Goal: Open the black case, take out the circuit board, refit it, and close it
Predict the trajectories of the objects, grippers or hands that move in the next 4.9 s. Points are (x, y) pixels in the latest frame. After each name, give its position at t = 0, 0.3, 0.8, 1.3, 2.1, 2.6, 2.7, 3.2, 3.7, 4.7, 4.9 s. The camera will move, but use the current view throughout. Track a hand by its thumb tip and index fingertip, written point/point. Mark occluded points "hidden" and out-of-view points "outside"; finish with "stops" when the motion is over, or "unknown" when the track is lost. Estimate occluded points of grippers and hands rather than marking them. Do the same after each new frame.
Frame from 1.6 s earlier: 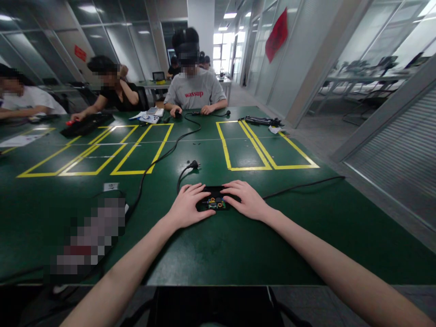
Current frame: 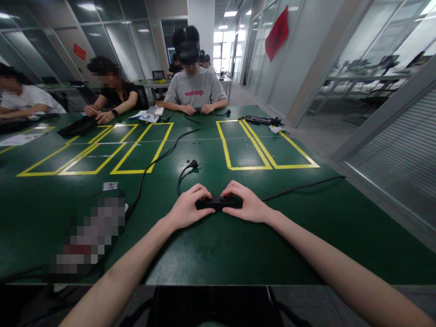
black case top cover: (217, 202) (218, 200) (219, 202) (220, 204) (220, 198) (288, 151) (290, 153) (282, 165) (285, 160) (279, 165) (278, 166)
black case bottom shell: (218, 208) (218, 208) (219, 209) (220, 210) (220, 206) (284, 155) (286, 157) (280, 169) (279, 171) (273, 170) (272, 170)
left hand: (213, 211)/(210, 202) (213, 209)/(212, 200) (216, 210)/(214, 203) (215, 208)/(222, 199) (218, 207)/(219, 185) (216, 209)/(220, 199) (216, 209)/(220, 200) (215, 210)/(220, 202) (216, 211)/(220, 204) stops
right hand: (223, 209)/(222, 200) (223, 210)/(220, 201) (221, 210)/(220, 203) (222, 205)/(223, 200) (223, 197)/(219, 194) (295, 150)/(295, 144) (296, 152)/(294, 147) (288, 162)/(286, 160) (284, 163)/(287, 161) unknown

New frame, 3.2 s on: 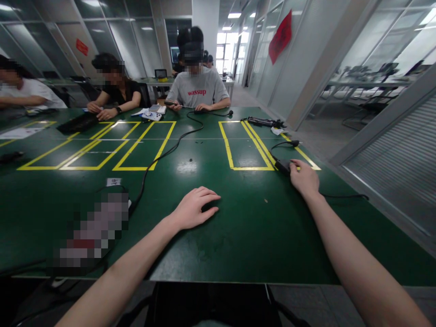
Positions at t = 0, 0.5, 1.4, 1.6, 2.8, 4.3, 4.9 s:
green circuit board with attached power cord: hidden (280, 167) (284, 169) (285, 169) (222, 208) (220, 208) (217, 204)
black case top cover: (283, 166) (286, 162) (280, 166) (279, 167) (220, 195) (216, 190) (216, 190)
black case bottom shell: (281, 171) (280, 172) (275, 171) (273, 171) (223, 219) stops
left hand: (217, 209)/(222, 201) (217, 210)/(222, 203) (217, 210)/(220, 205) (217, 210)/(221, 205) (221, 219)/(219, 203) (209, 205)/(210, 204) (208, 201)/(208, 201)

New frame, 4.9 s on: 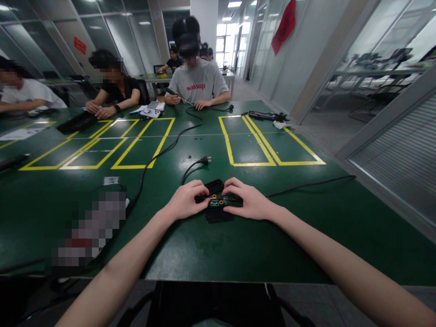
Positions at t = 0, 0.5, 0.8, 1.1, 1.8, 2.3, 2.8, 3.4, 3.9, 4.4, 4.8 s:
black case bottom shell: (220, 216) (220, 216) (220, 216) (220, 216) (219, 208) stops
left hand: (208, 198)/(208, 199) (207, 197)/(206, 198) (207, 192)/(206, 194) (208, 203)/(207, 206) (203, 203)/(208, 203) (203, 200)/(209, 203) (205, 198)/(210, 200) (204, 188)/(207, 188) (208, 188)/(206, 189) stops
right hand: (225, 209)/(223, 198) (225, 206)/(219, 192) (232, 194)/(229, 192) (233, 200)/(232, 203) (228, 212)/(234, 205) (228, 209)/(233, 206) (227, 207)/(233, 202) (227, 189)/(226, 189) (229, 189)/(230, 189) stops

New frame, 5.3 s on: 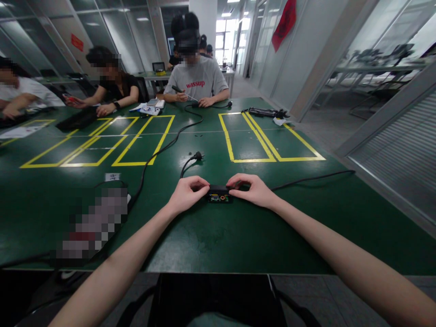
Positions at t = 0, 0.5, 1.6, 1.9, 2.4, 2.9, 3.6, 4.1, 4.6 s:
black case top cover: (218, 189) (217, 192) (218, 195) (220, 193) (225, 196) (222, 191) (226, 191) (224, 190) (257, 173)
black case bottom shell: (219, 202) (218, 200) (218, 201) (221, 200) (225, 201) (223, 197) (227, 198) (225, 196) (255, 178)
left hand: (210, 188)/(209, 189) (210, 189)/(209, 187) (216, 206)/(213, 197) (220, 200)/(215, 195) (223, 202)/(222, 194) (221, 198)/(220, 189) (223, 201)/(226, 188) (221, 198)/(225, 183) (220, 201)/(224, 198)
right hand: (229, 192)/(228, 189) (227, 198)/(225, 193) (226, 207)/(217, 193) (223, 202)/(217, 192) (231, 193)/(221, 193) (226, 199)/(222, 189) (228, 195)/(224, 189) (228, 194)/(225, 187) unknown

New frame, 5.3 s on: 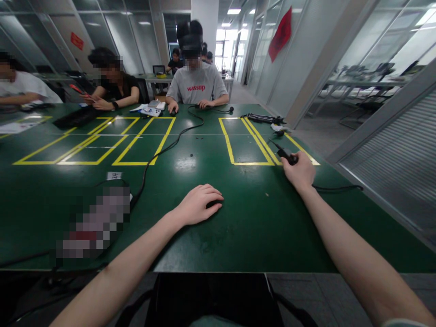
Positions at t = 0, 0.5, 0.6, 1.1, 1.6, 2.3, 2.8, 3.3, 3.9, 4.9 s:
green circuit board with attached power cord: hidden hidden hidden (284, 164) (289, 160) (286, 161) (295, 159) (277, 161) (221, 206) (223, 204)
black case top cover: (290, 158) (293, 155) (288, 159) (290, 159) (290, 161) (288, 160) (289, 163) (275, 161) (218, 196) (217, 184)
black case bottom shell: (288, 162) (291, 159) (286, 162) (285, 169) (285, 168) (285, 168) (283, 167) (271, 165) (225, 219) (226, 211)
left hand: (221, 205)/(223, 203) (221, 205)/(223, 203) (221, 205)/(223, 203) (220, 206)/(223, 204) (221, 206)/(223, 204) (221, 206)/(223, 205) (221, 207)/(223, 205) (221, 207)/(223, 206) (224, 216)/(214, 203) (220, 212)/(215, 204)
right hand: (281, 158)/(287, 158) (290, 158)/(297, 158) (284, 162)/(292, 161) (298, 160)/(298, 156) (284, 159)/(299, 150) (280, 163)/(285, 164) (289, 160)/(296, 157) (273, 164)/(276, 164) (222, 214)/(213, 204) (226, 200)/(235, 206)

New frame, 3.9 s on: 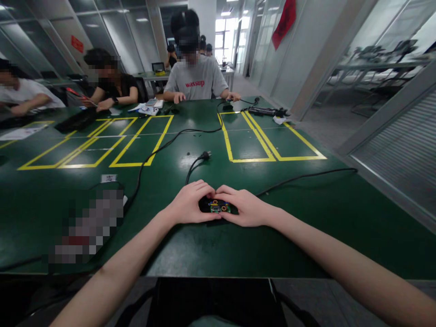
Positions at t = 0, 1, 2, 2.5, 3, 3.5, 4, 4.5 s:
green circuit board with attached power cord: (219, 206) (221, 203) (219, 200) (219, 195) (218, 194) (222, 205) (222, 209) (218, 195)
black case top cover: (215, 195) (214, 183) stops
black case bottom shell: (220, 221) (217, 216) (217, 216) (217, 216) (217, 216) (217, 216) (217, 216) (217, 202)
left hand: (222, 216)/(212, 202) (218, 212)/(214, 204) (203, 199)/(203, 195) (202, 196)/(202, 197) (204, 194)/(202, 196) (206, 206)/(204, 206) (205, 210)/(207, 210) (203, 196)/(204, 198)
right hand: (220, 214)/(211, 204) (224, 200)/(234, 206) (225, 201)/(230, 200) (222, 203)/(221, 190) (229, 195)/(226, 186) (238, 202)/(241, 204) (237, 207)/(245, 209) (232, 194)/(232, 196)

